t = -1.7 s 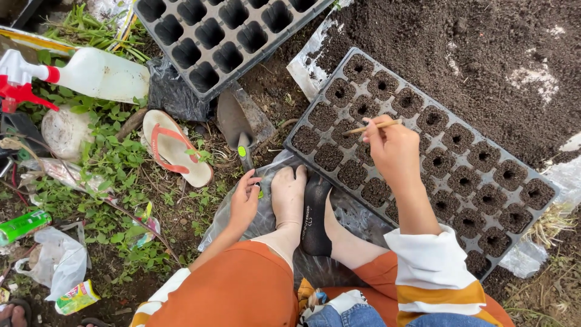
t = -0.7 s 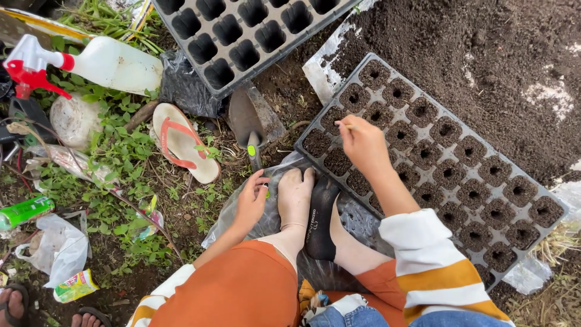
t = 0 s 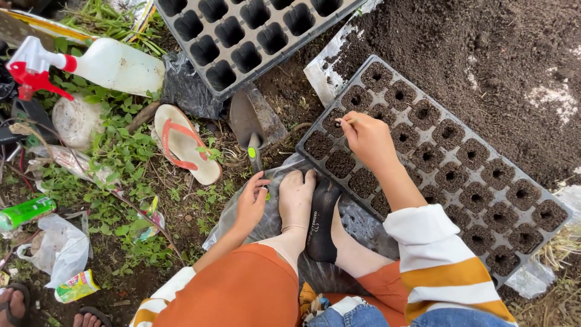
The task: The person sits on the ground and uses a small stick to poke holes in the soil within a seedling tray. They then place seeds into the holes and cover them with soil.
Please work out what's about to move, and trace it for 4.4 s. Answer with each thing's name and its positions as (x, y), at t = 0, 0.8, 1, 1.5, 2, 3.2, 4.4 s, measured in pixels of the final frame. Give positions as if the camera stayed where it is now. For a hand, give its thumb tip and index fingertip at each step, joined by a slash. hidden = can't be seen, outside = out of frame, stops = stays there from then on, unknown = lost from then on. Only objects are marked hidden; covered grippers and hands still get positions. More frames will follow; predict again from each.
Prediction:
small wooden stick: (343, 122) (325, 148) (313, 153) (319, 143) (336, 144) (335, 171) (403, 194)
right hand: (342, 117)/(344, 128) (321, 145)/(324, 154) (314, 151)/(318, 158) (317, 141)/(322, 150) (334, 144)/(332, 153) (338, 170)/(335, 176) (403, 189)/(395, 196)

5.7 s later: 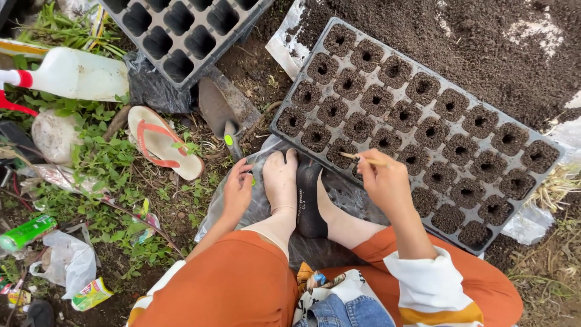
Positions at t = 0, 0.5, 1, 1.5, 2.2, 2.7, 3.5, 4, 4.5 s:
small wooden stick: (364, 159) (355, 160) (361, 162) (404, 172) (390, 179) (374, 187) (384, 193) (438, 220) (411, 205)
right hand: (362, 160)/(358, 162) (347, 157)/(343, 156) (352, 159)/(368, 168) (412, 168)/(402, 174) (392, 176)/(388, 181) (372, 189)/(369, 189) (379, 196)/(377, 191) (447, 217)/(430, 215) (411, 198)/(403, 197)

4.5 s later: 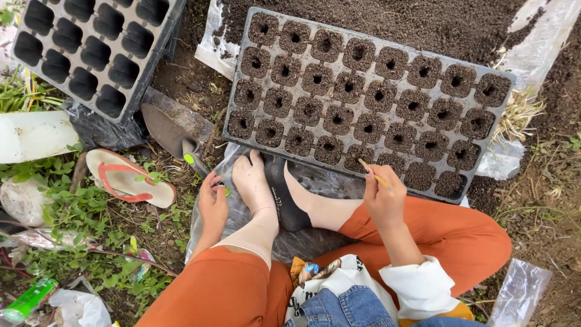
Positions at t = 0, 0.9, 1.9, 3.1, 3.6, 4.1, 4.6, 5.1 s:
small wooden stick: (375, 175) (359, 181) (431, 192) (403, 179) (436, 194) (454, 198) (447, 187) (442, 200)
left hand: (221, 188)/(213, 173) (254, 166)/(251, 157) (219, 188)/(214, 173) (226, 184)/(221, 169) (228, 182)/(224, 169) (256, 162)/(253, 156) (257, 158)/(255, 160) (258, 158)/(259, 161)
right hand: (373, 168)/(366, 169) (353, 182)/(353, 178) (436, 186)/(421, 189) (398, 172)/(395, 172) (442, 192)/(428, 193) (457, 193)/(445, 195) (444, 181)/(435, 185) (439, 196)/(432, 195)

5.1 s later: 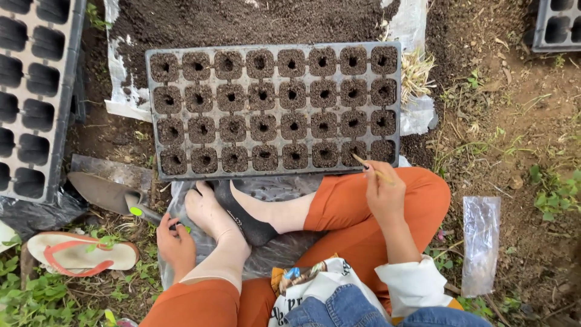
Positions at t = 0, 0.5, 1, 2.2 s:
small wooden stick: (373, 169) (419, 169) (405, 162) (393, 165)
left hand: (201, 189)/(203, 191) (202, 191)/(199, 192) (203, 191)/(199, 191) (177, 227)/(167, 214)
right hand: (368, 167)/(364, 168) (422, 163)/(412, 169) (401, 157)/(396, 160) (388, 163)/(385, 159)

